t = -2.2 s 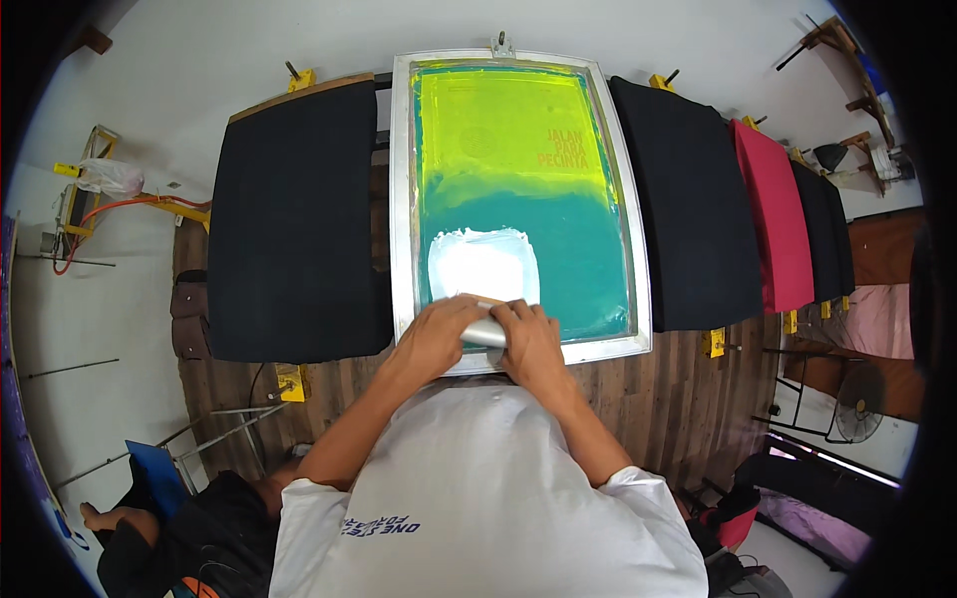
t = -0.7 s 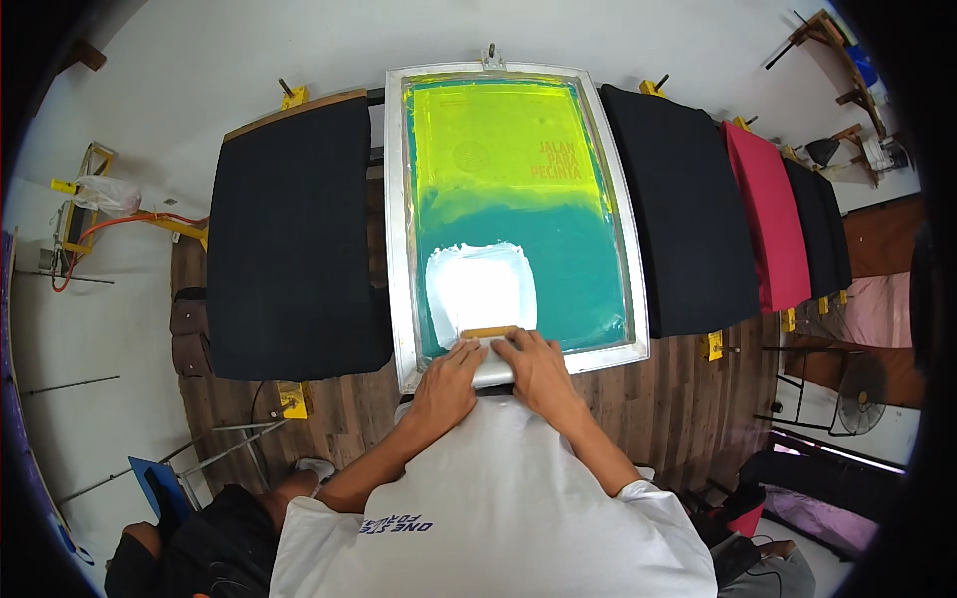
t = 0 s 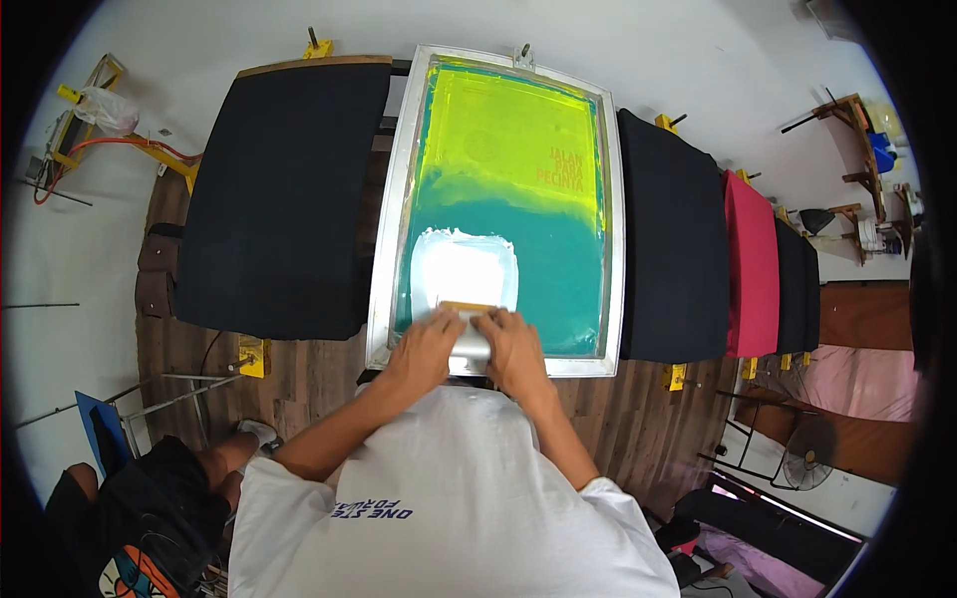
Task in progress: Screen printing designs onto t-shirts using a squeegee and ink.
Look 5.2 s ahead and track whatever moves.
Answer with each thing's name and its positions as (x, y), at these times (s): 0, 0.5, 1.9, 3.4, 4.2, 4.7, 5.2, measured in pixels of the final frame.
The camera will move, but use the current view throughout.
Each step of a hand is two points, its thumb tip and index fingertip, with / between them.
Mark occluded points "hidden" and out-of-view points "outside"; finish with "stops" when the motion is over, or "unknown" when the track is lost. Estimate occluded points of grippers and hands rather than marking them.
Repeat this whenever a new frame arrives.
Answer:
squeegee with metal handle: (470, 335) (473, 310) (470, 283) (467, 297) (466, 305) (465, 313) (466, 319)
left hand: (436, 350)/(459, 323) (443, 326)/(464, 294) (436, 303)/(465, 263) (437, 312)/(463, 276) (435, 328)/(463, 288) unknown
right hand: (494, 354)/(477, 318) (503, 334)/(479, 293) (497, 303)/(475, 267) (493, 317)/(473, 281) (487, 317)/(470, 295) (490, 330)/(471, 298) (485, 334)/(470, 310)

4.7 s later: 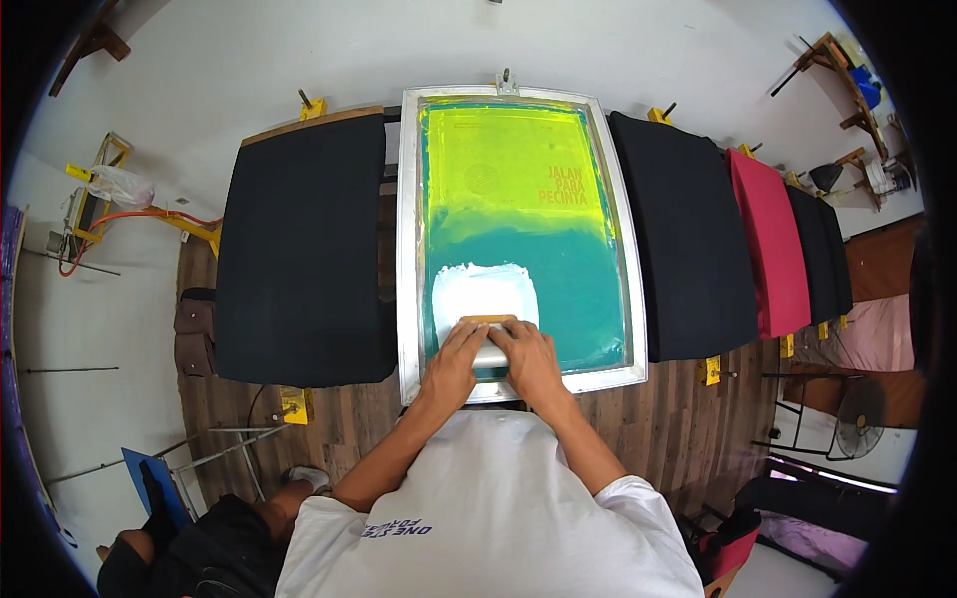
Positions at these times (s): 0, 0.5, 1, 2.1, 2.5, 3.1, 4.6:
squeegee with metal handle: (489, 342) (491, 348) (491, 360) (491, 371) (493, 376) (490, 365) (488, 284)
right hand: (516, 355)/(493, 327) (512, 360)/(494, 338) (513, 367)/(494, 342) (516, 384)/(495, 356) (518, 391)/(497, 363) (518, 371)/(495, 348) (512, 294)/(495, 277)

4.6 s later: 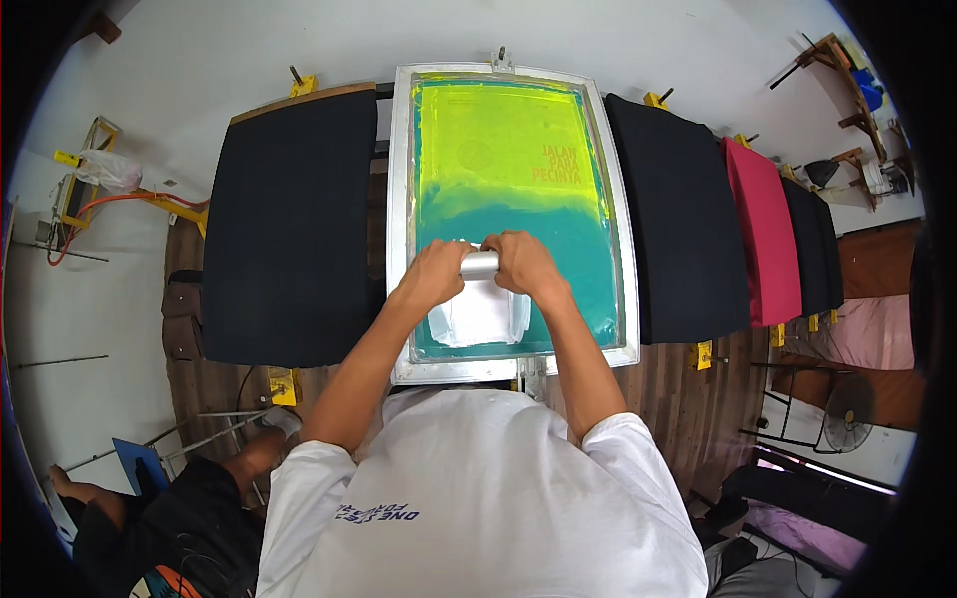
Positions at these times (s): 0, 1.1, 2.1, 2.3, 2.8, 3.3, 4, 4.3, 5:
squeegee with metal handle: (480, 263) (481, 284) (481, 296) (482, 334) (484, 282) (489, 356) (484, 328) (488, 362) (475, 294)
left hand: (451, 273)/(471, 259) (454, 295)/(476, 276) (452, 307)/(473, 284) (453, 347)/(474, 319) (456, 293)/(478, 274) (458, 365)/(480, 339) (456, 346)/(477, 318) (458, 380)/(479, 351) (451, 319)/(470, 283)
right hand: (504, 273)/(487, 256) (507, 295)/(491, 277) (505, 306)/(493, 286) (507, 348)/(494, 320) (510, 292)/(495, 273) (514, 364)/(499, 338) (508, 349)/(496, 316) (514, 377)/(498, 347) (500, 311)/(481, 283)

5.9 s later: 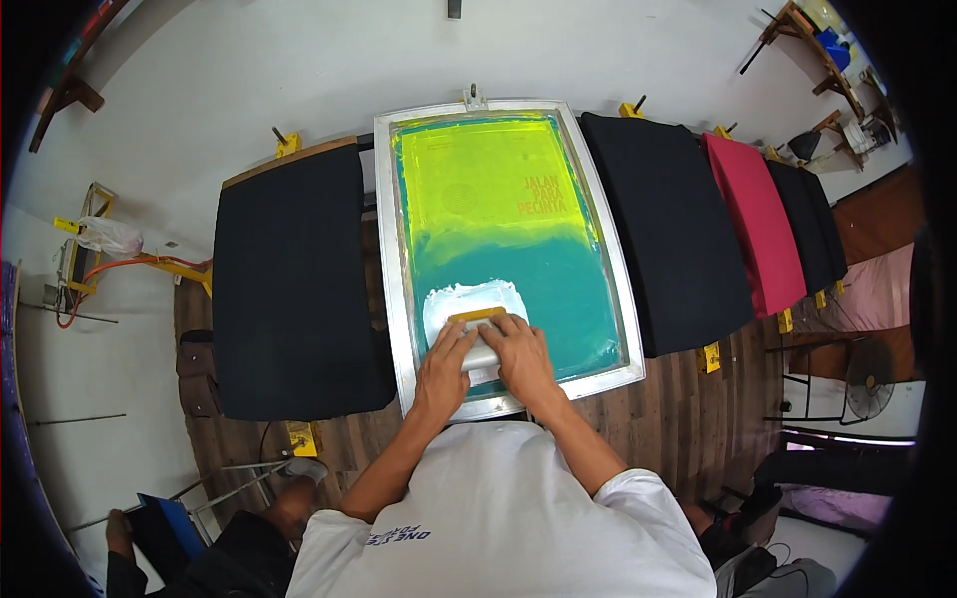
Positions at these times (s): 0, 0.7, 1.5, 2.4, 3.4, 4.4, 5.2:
squeegee with metal handle: (480, 339) (478, 340) (479, 341) (483, 363) (483, 376) (488, 393) (486, 371)
left hand: (455, 371)/(473, 329) (454, 370)/(472, 330) (456, 373)/(474, 335) (457, 388)/(476, 350) (458, 400)/(478, 365) (460, 417)/(483, 381) (458, 388)/(481, 356)

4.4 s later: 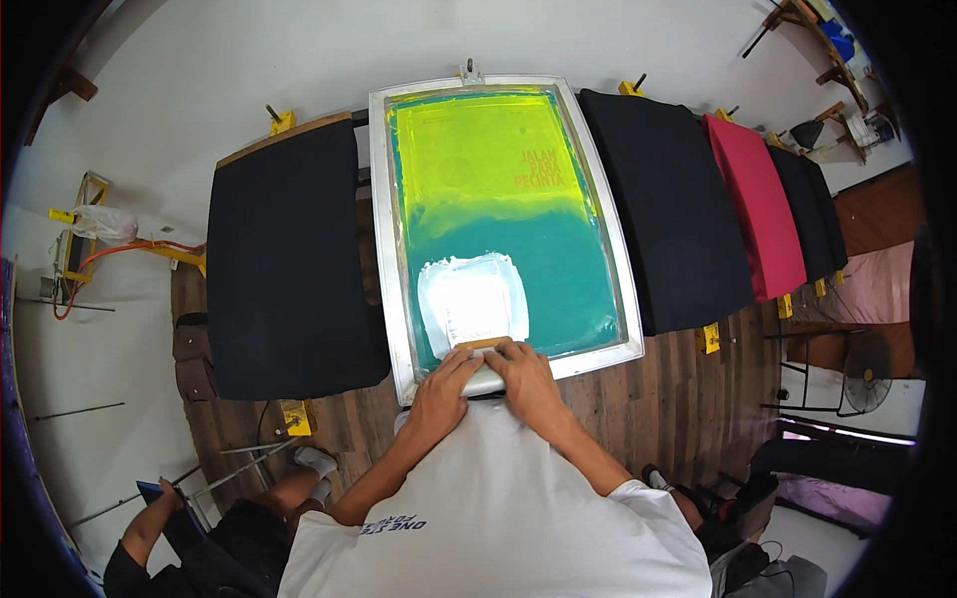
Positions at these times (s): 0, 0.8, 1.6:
squeegee with metal handle: (484, 369) (483, 346) (457, 277)
left hand: (456, 393)/(479, 356) (454, 363)/(477, 331) (433, 289)/(455, 269)
right hand: (506, 374)/(490, 355) (508, 348)/(489, 332) (487, 284)/(468, 265)

